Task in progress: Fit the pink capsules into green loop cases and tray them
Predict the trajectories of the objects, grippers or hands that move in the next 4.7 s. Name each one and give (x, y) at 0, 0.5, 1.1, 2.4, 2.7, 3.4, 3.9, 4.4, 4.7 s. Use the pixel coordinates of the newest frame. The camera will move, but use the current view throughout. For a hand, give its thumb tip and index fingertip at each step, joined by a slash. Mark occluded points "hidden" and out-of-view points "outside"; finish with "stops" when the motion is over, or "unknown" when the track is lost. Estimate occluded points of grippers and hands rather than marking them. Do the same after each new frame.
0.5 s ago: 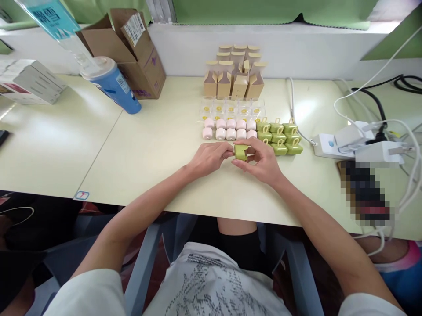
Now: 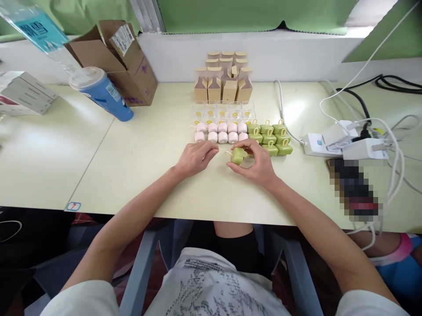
green loop case: (237, 155) (231, 165) (241, 152) (240, 151) (240, 151) (241, 151) (240, 153) (246, 152) (235, 150)
pink capsule: (200, 137) (200, 137) (200, 137) (200, 137) (200, 137) (199, 138) (194, 131) (224, 152) (230, 162)
left hand: (216, 150)/(214, 152) (218, 151)/(217, 152) (217, 153)/(217, 154) (219, 161)/(209, 169) (219, 155)/(210, 161) (201, 142)/(200, 134) (199, 134)/(195, 128) (227, 160)/(225, 145) (235, 171)/(235, 155)
right hand: (226, 163)/(232, 149) (224, 173)/(231, 162) (235, 153)/(237, 145) (222, 173)/(232, 180) (227, 165)/(228, 168) (237, 157)/(231, 141) (238, 154)/(234, 150) (241, 144)/(244, 146) (235, 152)/(227, 147)

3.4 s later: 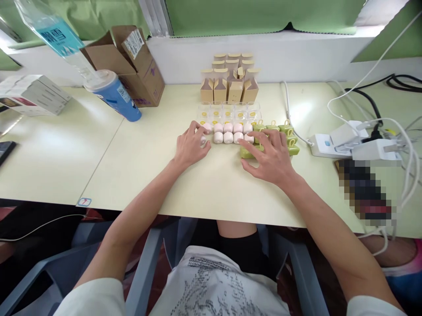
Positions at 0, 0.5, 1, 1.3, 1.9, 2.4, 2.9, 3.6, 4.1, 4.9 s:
green loop case: (247, 151) (247, 153) (253, 151) (242, 150) (226, 156) (233, 151) (231, 154) (235, 164) (234, 153) (233, 152)
pink capsule: (205, 139) (201, 132) (231, 151) (237, 161) (232, 160) (249, 145) (239, 153) (235, 162) (231, 149) (233, 151)
left hand: (207, 142)/(206, 135) (206, 134)/(202, 128) (234, 159)/(232, 145) (242, 171)/(242, 155) (242, 168)/(233, 154) (238, 163)/(233, 145) (237, 167)/(229, 150) (237, 176)/(226, 160) (235, 166)/(231, 145) (234, 160)/(236, 145)
right hand: (243, 157)/(237, 142) (244, 154)/(240, 150) (249, 144)/(250, 146) (243, 151)/(233, 147) (227, 170)/(232, 153) (244, 156)/(249, 139) (238, 158)/(233, 145) (238, 164)/(230, 164) (238, 162)/(235, 142) (234, 161)/(234, 141)

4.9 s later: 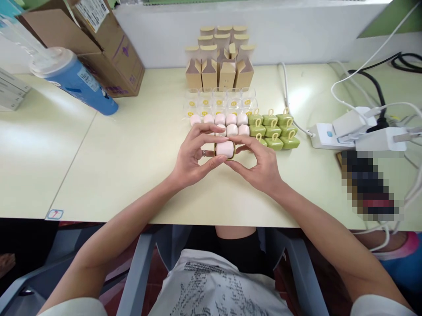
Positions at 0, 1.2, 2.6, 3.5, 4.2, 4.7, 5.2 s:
green loop case: (225, 151) (176, 113) (185, 138) stops
pink capsule: (225, 148) (169, 115) (184, 146) stops
green loop case: (260, 142) hidden (258, 141) (241, 156) (239, 139) (245, 143) (248, 143)
pink capsule: (196, 119) (196, 119) (196, 119) (196, 120) (222, 134) (232, 144) (233, 145)
left hand: (226, 160)/(228, 141) (180, 122)/(172, 104) (189, 138)/(187, 135) (198, 124)/(196, 122) (216, 141)/(225, 124) (229, 150)/(239, 135) (232, 152)/(241, 139)
right hand: (226, 160)/(226, 137) (240, 146)/(233, 140) (251, 143)/(250, 136) (238, 150)/(242, 146) (250, 136)/(239, 127) (253, 140)/(240, 131) (250, 148)/(243, 133)

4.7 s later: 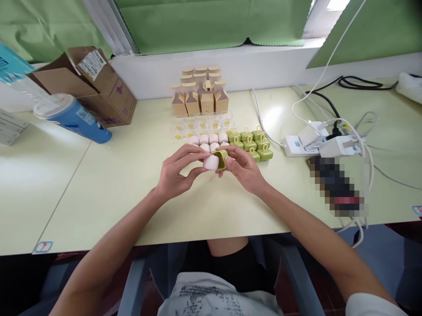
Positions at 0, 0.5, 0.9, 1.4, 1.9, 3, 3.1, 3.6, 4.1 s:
green loop case: (221, 161) (222, 161) (222, 161) (218, 158) (212, 163) (221, 164) (220, 161) (215, 162) (216, 164)
pink capsule: (211, 162) (213, 163) (213, 164) (213, 166) (212, 172) (216, 172) (216, 169) (208, 166) (210, 170)
left hand: (208, 168)/(212, 156) (210, 170)/(214, 159) (209, 170)/(212, 159) (215, 175)/(219, 163) (215, 174)/(215, 170) (222, 176)/(220, 168) (222, 176)/(220, 167) (216, 181)/(210, 161) (220, 179)/(214, 162)
right hand: (225, 159)/(217, 151) (222, 166)/(218, 153) (222, 167)/(215, 154) (221, 164)/(213, 161) (216, 169)/(208, 159) (219, 168)/(214, 166) (219, 166)/(214, 166) (215, 169)/(212, 164) (214, 172)/(218, 168)

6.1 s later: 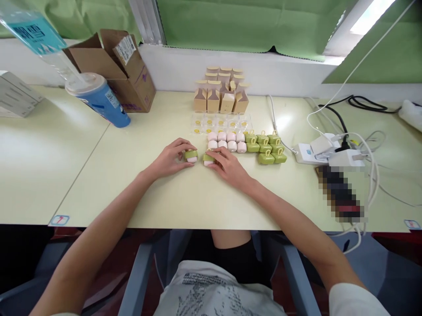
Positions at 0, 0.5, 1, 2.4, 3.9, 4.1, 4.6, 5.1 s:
green loop case: (191, 154) (192, 161) stops
pink capsule: (192, 160) (193, 167) stops
green loop case: (266, 159) (266, 159) (266, 159) (244, 130) (251, 120) (249, 119) (243, 113) (243, 121)
pink capsule: (212, 146) (212, 146) (212, 146) (212, 145) (237, 124) (237, 124) (235, 125) (237, 130)
left hand: (194, 164)/(196, 152) (196, 169)/(198, 157) (198, 171)/(203, 158) (207, 145)/(209, 144) (238, 138)/(241, 118) (238, 140)/(240, 113) (242, 135)/(247, 121) (244, 135)/(245, 127)
right hand: (209, 164)/(203, 154) (206, 168)/(200, 158) (207, 169)/(201, 158) (248, 131)/(243, 125) (247, 124)/(232, 114) (249, 120)/(230, 114) (245, 125)/(237, 107) (237, 128)/(234, 116)

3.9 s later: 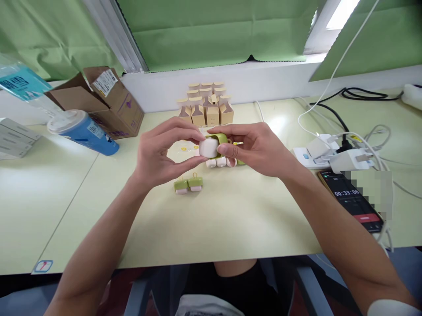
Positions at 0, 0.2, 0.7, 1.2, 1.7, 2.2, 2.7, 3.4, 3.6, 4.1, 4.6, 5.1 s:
green loop case: (221, 143) (218, 142) (209, 137) (214, 143) (219, 145) (209, 139) (237, 118) (216, 144) (220, 172) (212, 180) stops
pink capsule: (208, 147) (209, 147) (205, 150) (210, 154) (211, 152) (197, 142) (229, 109) (209, 146) (210, 163) (213, 187) stops
left hand: (212, 163)/(209, 141) (212, 164)/(208, 136) (216, 159)/(215, 146) (219, 157)/(219, 149) (222, 164)/(221, 147) (213, 155)/(203, 129) (222, 168)/(219, 173) (194, 149)/(194, 150) (186, 183)/(193, 170) (189, 187)/(197, 180) (190, 187)/(198, 179) (202, 158)/(203, 157)
right hand: (214, 150)/(204, 135) (214, 146)/(201, 136) (211, 151)/(206, 129) (208, 152)/(206, 138) (211, 152)/(210, 140) (206, 152)/(199, 126) (235, 115)/(246, 116) (216, 155)/(217, 143) (213, 176)/(214, 174) (202, 184)/(207, 179) (199, 184)/(203, 181) (261, 169)/(273, 152)

